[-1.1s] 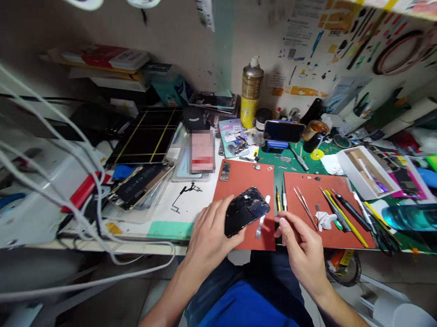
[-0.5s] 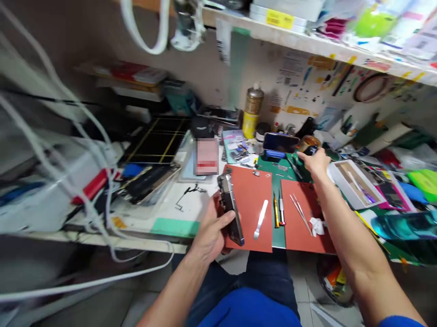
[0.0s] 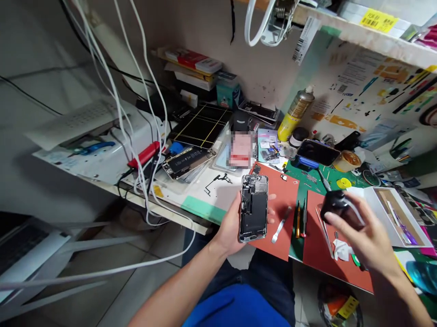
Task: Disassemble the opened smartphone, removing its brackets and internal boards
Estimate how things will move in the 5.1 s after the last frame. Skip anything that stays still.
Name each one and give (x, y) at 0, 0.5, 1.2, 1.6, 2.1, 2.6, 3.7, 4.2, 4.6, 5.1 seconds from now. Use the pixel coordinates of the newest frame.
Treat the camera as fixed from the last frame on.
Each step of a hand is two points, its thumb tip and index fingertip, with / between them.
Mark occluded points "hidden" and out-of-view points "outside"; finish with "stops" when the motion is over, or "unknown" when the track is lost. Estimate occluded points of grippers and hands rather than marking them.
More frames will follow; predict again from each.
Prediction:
opened smartphone: (254, 208) (260, 213) (264, 215) (267, 216) (263, 216) (263, 217) (261, 216) (255, 207) (257, 208) (258, 211)
black dispenser bottle with nozzle: (341, 210) (302, 233) (282, 233) (280, 233) (304, 227) (310, 219) (327, 219) (363, 178) (355, 176) (344, 175)
left hand: (240, 189)/(272, 197) (246, 196)/(276, 200) unknown
right hand: (329, 215)/(337, 194) (296, 242)/(292, 220) (296, 240)/(280, 220) (297, 238)/(280, 221) (308, 237)/(304, 216) (312, 227)/(306, 210) (329, 228)/(325, 205) (358, 174)/(367, 171) unknown

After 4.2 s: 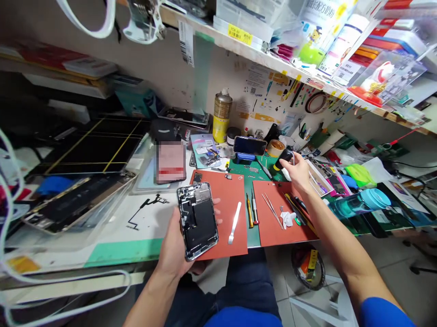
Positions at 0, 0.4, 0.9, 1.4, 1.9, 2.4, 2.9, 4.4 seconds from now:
opened smartphone: (197, 220) (200, 220) (200, 223) (204, 224) (206, 222) (207, 221) (208, 222) (202, 223)
black dispenser bottle with nozzle: (284, 159) (277, 160) (267, 161) stops
left hand: (182, 202)/(212, 200) (181, 203)/(214, 201) (181, 209)/(216, 201) (184, 215)/(205, 197) (192, 220)/(207, 199) (196, 224)/(206, 200) (196, 225)/(207, 200) (203, 212)/(203, 199)

